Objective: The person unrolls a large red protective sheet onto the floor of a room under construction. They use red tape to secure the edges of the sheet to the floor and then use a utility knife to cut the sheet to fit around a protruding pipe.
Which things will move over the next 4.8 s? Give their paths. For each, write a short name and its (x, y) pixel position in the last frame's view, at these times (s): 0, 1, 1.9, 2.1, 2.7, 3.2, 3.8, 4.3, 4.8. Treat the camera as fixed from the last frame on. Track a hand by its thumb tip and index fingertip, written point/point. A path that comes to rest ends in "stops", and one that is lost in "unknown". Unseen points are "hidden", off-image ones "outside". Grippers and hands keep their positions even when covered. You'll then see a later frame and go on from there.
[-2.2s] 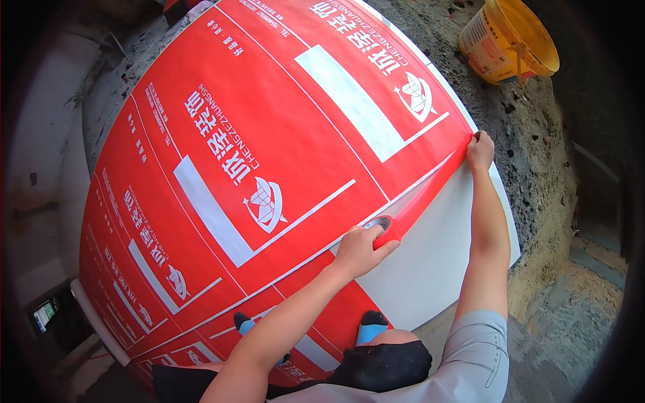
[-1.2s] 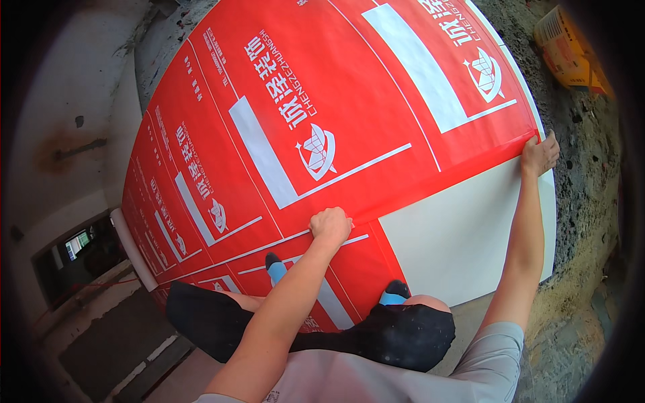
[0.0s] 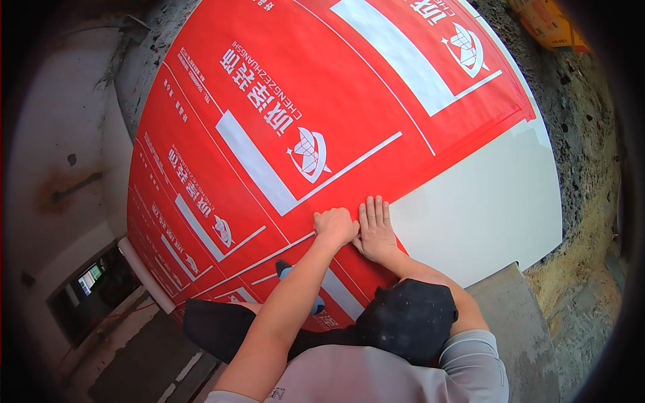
red tape roll: hidden (340, 225) (278, 261) (238, 340) (191, 384) outside (208, 391) (170, 371) (168, 352)
left hand: (355, 225)/(340, 227) (346, 233)/(337, 218) (296, 279)/(293, 277) (239, 353)/(243, 341) (182, 383)/(197, 382) outside (199, 388)/(215, 391) (165, 370)/(175, 373) (166, 351)/(172, 353)
right hand: (351, 240)/(363, 208) (379, 214)/(390, 190) (364, 234)/(373, 231) (382, 258)/(391, 251) outside (102, 269)/(109, 268) (82, 290)/(84, 286) (100, 268)/(97, 265) (81, 280)/(81, 275)

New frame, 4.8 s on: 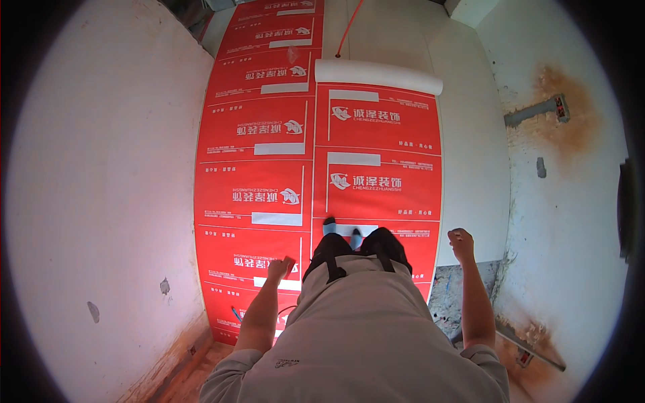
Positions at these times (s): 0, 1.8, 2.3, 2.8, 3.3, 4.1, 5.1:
red tape roll: (289, 265) (359, 116) (363, 116) (391, 119) (385, 146) (356, 192) (241, 244)
left hand: (290, 257)/(287, 268) (357, 109)/(364, 125) (361, 113)/(369, 122) (388, 115)/(395, 121) (382, 146)/(389, 146) (351, 202)/(354, 189) (237, 248)/(234, 240)
right hand: (450, 235)/(451, 237) (426, 42)/(431, 44) (374, 15)/(380, 18) (347, 26)/(351, 26) (282, 54)/(287, 52) (199, 284)/(199, 278) (225, 301)/(221, 301)

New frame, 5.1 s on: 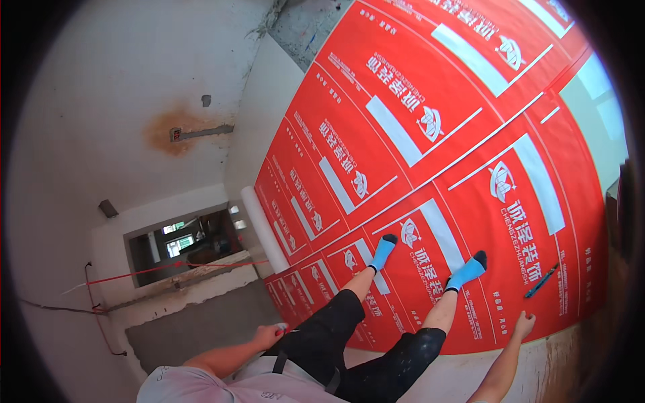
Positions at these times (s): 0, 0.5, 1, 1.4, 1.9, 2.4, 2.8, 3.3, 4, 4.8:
red tape roll: (281, 328) (289, 351) (302, 335) (285, 294) (273, 318) (292, 319) (249, 312) (258, 292) (239, 294) (242, 291)
blue and black utility knife: (541, 282) (553, 280) (485, 359) (418, 267) (312, 148) (238, 171) (244, 183) (218, 207) (229, 210) (219, 219)
left hand: (281, 333)/(273, 334) (289, 357)/(281, 359) (315, 335)/(316, 337) (296, 291)/(306, 293) (280, 314)/(292, 314) (299, 313)/(311, 317) (257, 311)/(263, 310) (265, 292)/(272, 292) (245, 292)/(248, 291) (245, 289)/(248, 288)
right hand: (522, 312)/(528, 316) (541, 286)/(547, 293) (489, 349)/(496, 347) (443, 319)/(455, 315) (296, 165)/(301, 162) (227, 191)/(228, 188) (236, 197)/(237, 193) (212, 216)/(213, 214) (222, 218)/(223, 216) (211, 229)/(213, 227)

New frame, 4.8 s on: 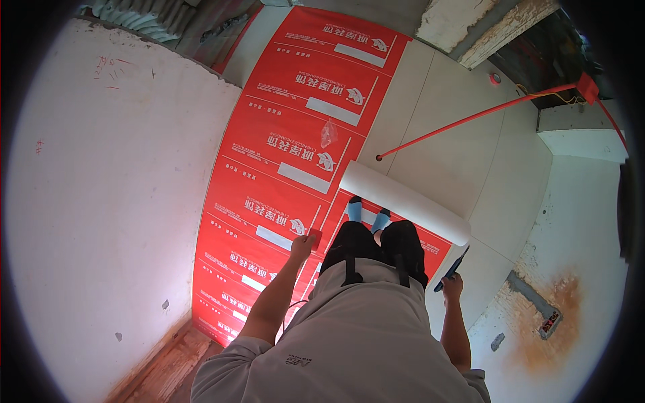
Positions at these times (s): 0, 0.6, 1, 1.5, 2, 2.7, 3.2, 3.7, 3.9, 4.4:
red tape roll: (313, 239) (315, 242) (328, 216) (341, 209) stops
blue and black utility knife: (453, 268) (452, 266) (426, 192) (422, 196) (419, 202) (485, 238) (486, 241) (475, 252) (461, 214) (392, 179)
roll of red protective sheet with white backing: (406, 203) (406, 203) (406, 203) (390, 187) (389, 189) (395, 181) (396, 189) (388, 201) (391, 205) (386, 202)
left hand: (315, 236)/(311, 246) (317, 240)/(311, 249) (330, 222)/(324, 223) (345, 159)/(341, 157) (354, 161)/(344, 159) (354, 154)/(350, 151) (348, 158)/(346, 158) (344, 169)/(338, 161) (372, 161)/(372, 147) (378, 171)/(375, 157)
right hand: (444, 280)/(447, 276) (447, 277)/(450, 271) (427, 196)/(428, 191) (426, 197)/(425, 191) (424, 203)/(424, 197) (484, 230)/(483, 236) (483, 233)/(480, 237) (470, 248)/(471, 254) (456, 213)/(460, 211) (390, 182)/(394, 181)

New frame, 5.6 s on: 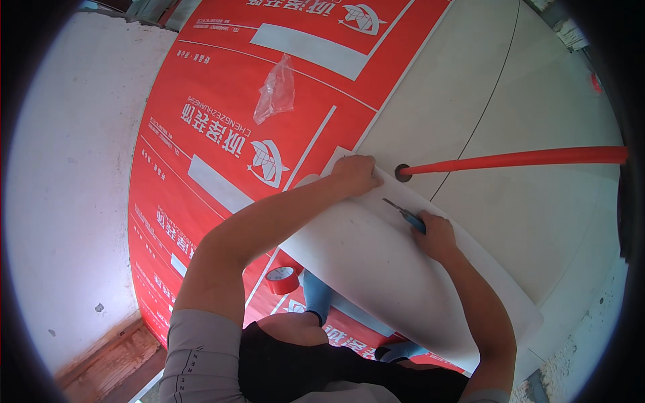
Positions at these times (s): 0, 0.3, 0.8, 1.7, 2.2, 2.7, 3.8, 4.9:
blue and black utility knife: (409, 218) (428, 219) (402, 229) (400, 223) (406, 211) (409, 212) (376, 150) (337, 117)
roll of red protective sheet with white backing: (388, 272) (389, 269) (386, 275) (382, 273) (385, 274) (378, 264) (379, 260) (375, 256)
left hand: (381, 184)/(365, 176) (381, 177)/(358, 174) (376, 179)/(355, 172) (386, 176)/(358, 169) (389, 175)/(360, 170) (354, 152)/(342, 144) (348, 162)/(338, 158) (349, 163)/(347, 163)
right hand: (415, 231)/(419, 224) (419, 229)/(430, 205) (405, 238)/(407, 222) (407, 234)/(407, 219) (410, 225)/(414, 211) (410, 223)/(414, 213) (396, 161)/(392, 146) (349, 93)/(346, 103)

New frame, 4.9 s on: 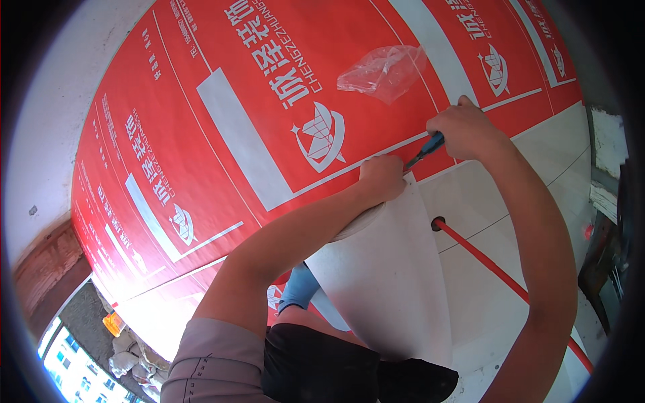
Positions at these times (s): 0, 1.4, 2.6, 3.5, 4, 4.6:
blue and black utility knife: (429, 147) (427, 149) (492, 161) (457, 160) (433, 158) (431, 154)
right hand: (457, 139)/(448, 145) (434, 151)/(438, 157) (513, 161)/(508, 150) (475, 166)/(483, 162) (450, 155)/(456, 150) (436, 158)/(451, 147)

